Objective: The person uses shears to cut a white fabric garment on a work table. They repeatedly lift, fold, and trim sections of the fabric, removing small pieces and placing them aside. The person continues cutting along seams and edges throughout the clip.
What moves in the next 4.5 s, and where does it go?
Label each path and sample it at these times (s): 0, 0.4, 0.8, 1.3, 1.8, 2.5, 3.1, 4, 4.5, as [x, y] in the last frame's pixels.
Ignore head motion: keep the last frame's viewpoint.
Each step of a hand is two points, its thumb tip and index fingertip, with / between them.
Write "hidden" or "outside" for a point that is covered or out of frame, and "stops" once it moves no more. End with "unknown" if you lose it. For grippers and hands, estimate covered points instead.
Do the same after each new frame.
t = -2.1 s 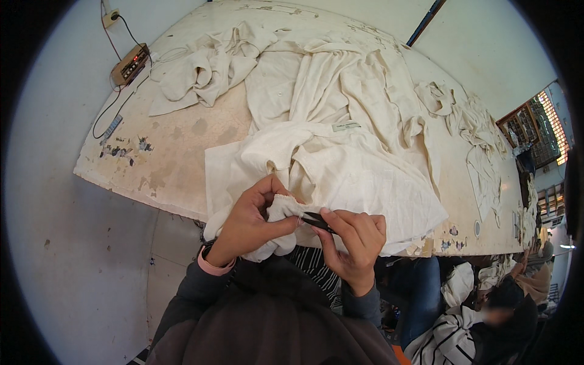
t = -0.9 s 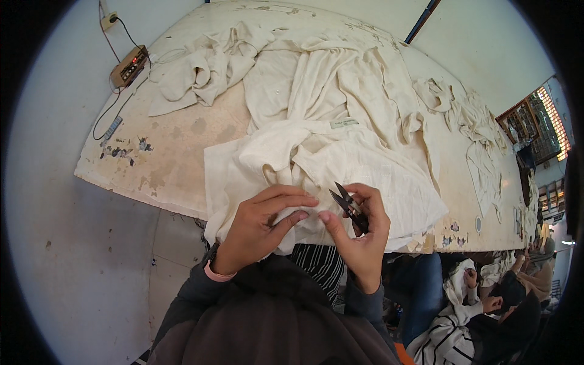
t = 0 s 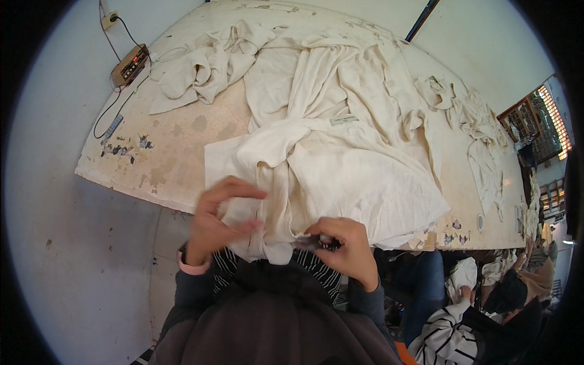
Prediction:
black thread snips: [316, 243] [302, 268] [312, 272] [334, 220] [446, 156] [353, 243] [349, 248] [362, 216] [366, 227]
white button-up shirt: [324, 182] [318, 193] [322, 193] [323, 192] [331, 192] [325, 168] [329, 171] stops
left hand: [256, 215]/[260, 185] [235, 155]/[233, 159] [249, 174]/[234, 158] [273, 209]/[264, 167] [261, 236]/[262, 218] [262, 237]/[257, 209] [323, 222]/[328, 204] [327, 233]/[335, 206] [322, 230]/[331, 208]
right hand: [309, 249]/[308, 234] [301, 271]/[295, 259] [310, 275]/[299, 259] [304, 211]/[303, 192] [427, 146]/[432, 139] [346, 228]/[350, 220] [330, 258]/[343, 234] [351, 211]/[365, 207] [346, 212]/[370, 198]

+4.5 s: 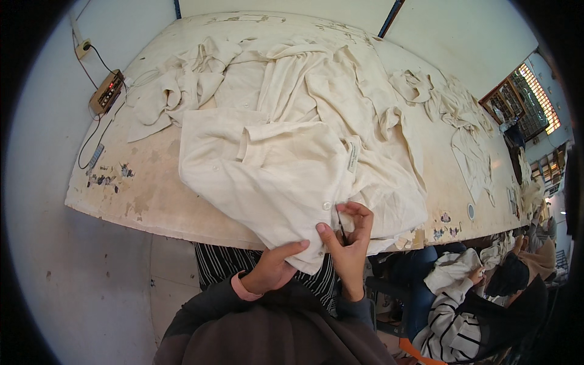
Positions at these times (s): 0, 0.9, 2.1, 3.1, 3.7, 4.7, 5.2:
black thread snips: [347, 235] [317, 229] [351, 234] [297, 258] [327, 245] [357, 219] [347, 212]
left hand: [301, 243]/[310, 220] [294, 241]/[300, 224] [285, 238]/[279, 212] [309, 274]/[315, 254] [284, 240]/[281, 217] [225, 223]/[219, 197] [264, 224]/[254, 232]
right hand: [324, 223]/[348, 206] [304, 229]/[320, 219] [333, 231]/[347, 219] [295, 259]/[293, 243] [310, 247]/[320, 236] [332, 211]/[334, 210] [334, 210]/[348, 189]

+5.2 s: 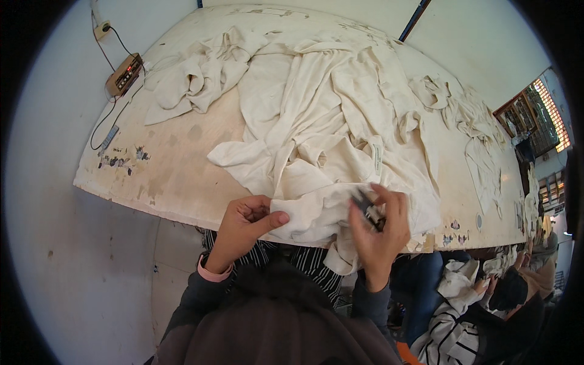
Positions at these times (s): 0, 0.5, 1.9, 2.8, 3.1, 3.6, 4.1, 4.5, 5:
black thread snips: [369, 210] [377, 212] [357, 223] [358, 263] [344, 235] [328, 230] [321, 233] [318, 246] [350, 252]
white button-up shirt: [328, 190] [331, 194] [338, 211] [326, 208] stops
left hand: [286, 215]/[275, 222] [294, 228]/[292, 221] [298, 231]/[313, 226] [282, 214]/[301, 217] [283, 209]/[299, 219] [285, 209]/[305, 217] [284, 211]/[308, 215] [294, 220]/[312, 227] [257, 186]/[283, 183]
right hand: [356, 207]/[371, 187] [343, 210]/[343, 206] [346, 230]/[360, 218] [339, 262]/[329, 255] [330, 236]/[344, 223] [327, 232]/[334, 223] [318, 235]/[326, 224] [320, 239]/[321, 220] [336, 240]/[342, 236]

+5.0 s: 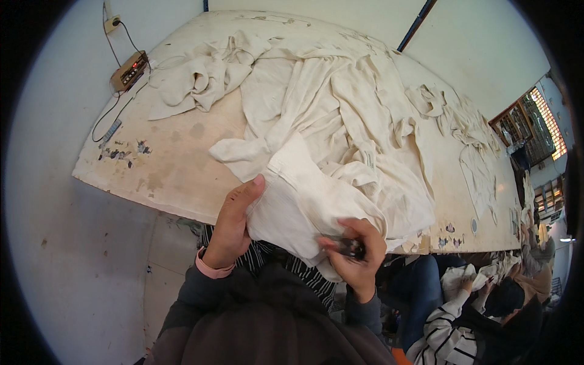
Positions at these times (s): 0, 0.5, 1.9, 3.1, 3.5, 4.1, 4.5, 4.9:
black thread snips: [347, 246] [341, 248] [331, 198] [317, 220] [317, 217] [319, 219] [310, 219] [326, 219]
white button-up shirt: [324, 199] [307, 198] [341, 157] [338, 167] [339, 165] [339, 165] [337, 166] [347, 165]
left hand: [256, 177]/[282, 177] [180, 172]/[205, 159] [297, 183]/[292, 145] [296, 226]/[299, 176] [293, 223]/[302, 176] [296, 221]/[296, 176] [291, 215]/[298, 177] [301, 218]/[305, 180]
right hand: [332, 234]/[339, 229] [334, 247]/[361, 235] [317, 201]/[329, 190] [304, 216]/[317, 220] [305, 214]/[319, 218] [308, 215]/[324, 221] [302, 217]/[318, 221] [314, 217]/[328, 218]

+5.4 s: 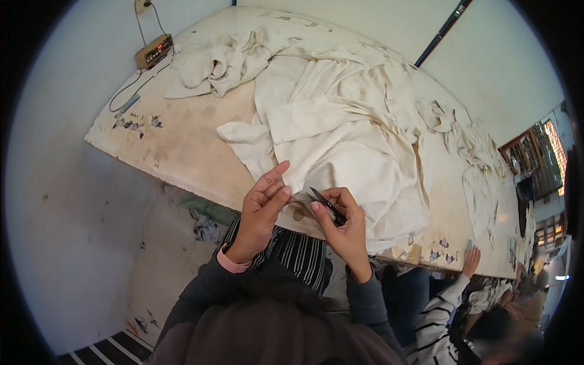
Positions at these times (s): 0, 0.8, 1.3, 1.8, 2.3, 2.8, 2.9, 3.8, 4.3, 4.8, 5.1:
black thread snips: [328, 206] [297, 205] [340, 235] [336, 242] [306, 227] [314, 211] [310, 213] [324, 221] [322, 225] [349, 246] [352, 237]
white button-up shirt: [345, 169] [333, 165] [328, 171] [323, 173] [325, 174] [323, 175] [323, 176] [325, 176] [323, 176] [321, 176] [308, 183]
left hand: [286, 189]/[286, 165] [271, 190]/[283, 174] [208, 159]/[211, 145] [271, 206]/[286, 207] [264, 200]/[273, 193] [262, 199]/[272, 198] [264, 199]/[274, 198] [291, 215]/[292, 196] [282, 215]/[285, 200] [250, 187]/[250, 173] [204, 159]/[197, 147]
right hand: [313, 202]/[323, 198] [293, 205]/[306, 199] [338, 239]/[340, 226] [332, 246]/[335, 233] [307, 234]/[299, 208] [301, 215]/[311, 205] [299, 218]/[309, 208] [307, 216]/[311, 207] [309, 217]/[309, 210] [329, 233]/[330, 234] [336, 232]/[349, 215]

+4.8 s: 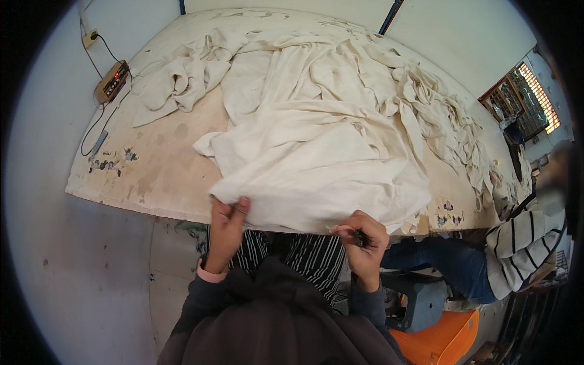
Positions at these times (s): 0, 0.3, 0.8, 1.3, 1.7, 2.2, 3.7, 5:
black thread snips: [360, 237] [361, 226] [337, 242] [312, 258] [300, 240] hidden [335, 226] [353, 196]
white button-up shirt: [315, 172] [301, 179] [307, 178] [307, 178] [305, 180] [309, 182] [314, 182] [310, 188]
left hand: [243, 199]/[240, 183] [188, 181]/[179, 170] [288, 201]/[289, 188] [260, 173]/[261, 176] [252, 171]/[248, 170] [257, 213]/[275, 214] [284, 184]/[285, 172] [287, 165]/[285, 158]
right hand: [336, 229]/[338, 230] [343, 224]/[353, 205] [279, 244]/[270, 231] [299, 247]/[299, 229] [288, 240]/[287, 214] [291, 249]/[285, 231] [347, 200]/[342, 211] [342, 202]/[360, 193]

